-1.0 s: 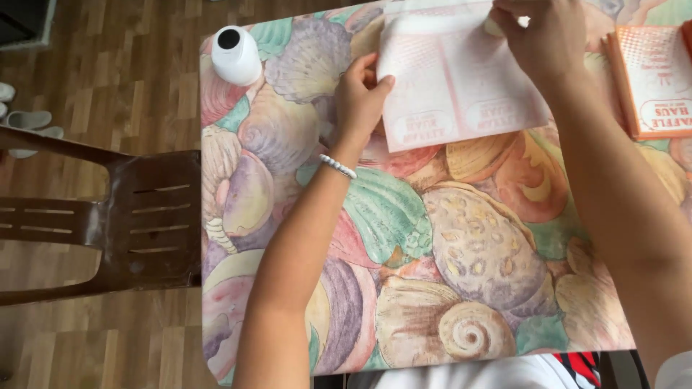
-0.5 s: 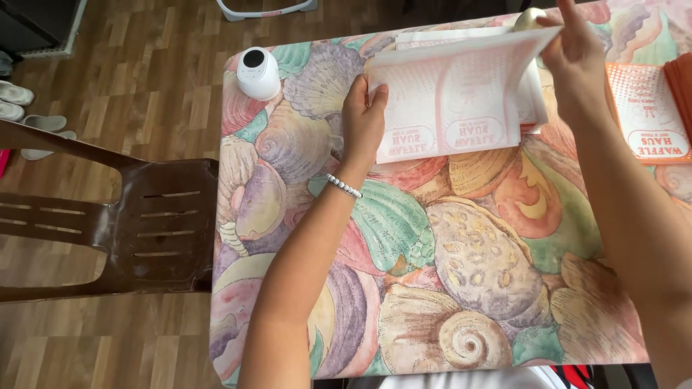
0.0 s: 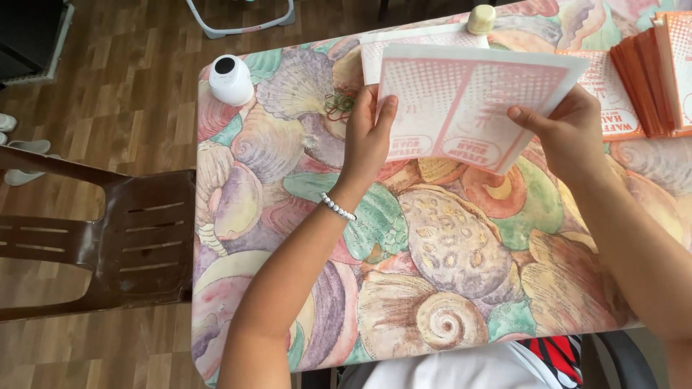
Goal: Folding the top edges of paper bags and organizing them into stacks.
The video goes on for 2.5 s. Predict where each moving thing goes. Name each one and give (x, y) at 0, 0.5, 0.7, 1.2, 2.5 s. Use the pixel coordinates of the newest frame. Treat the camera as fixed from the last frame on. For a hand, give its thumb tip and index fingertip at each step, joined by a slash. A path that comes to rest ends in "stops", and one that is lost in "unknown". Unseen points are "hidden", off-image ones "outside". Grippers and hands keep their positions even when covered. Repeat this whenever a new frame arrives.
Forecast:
white and pink printed paper bag sheets: (467, 106) (469, 120) stops
left hand: (391, 98)/(394, 94) (388, 116)/(395, 109) (387, 121)/(386, 136) (392, 128)/(395, 127) (390, 127)/(394, 123)
right hand: (510, 110)/(520, 93) (505, 126)/(515, 111) (505, 130)/(524, 98) (505, 133)/(513, 126) (500, 138)/(509, 130)

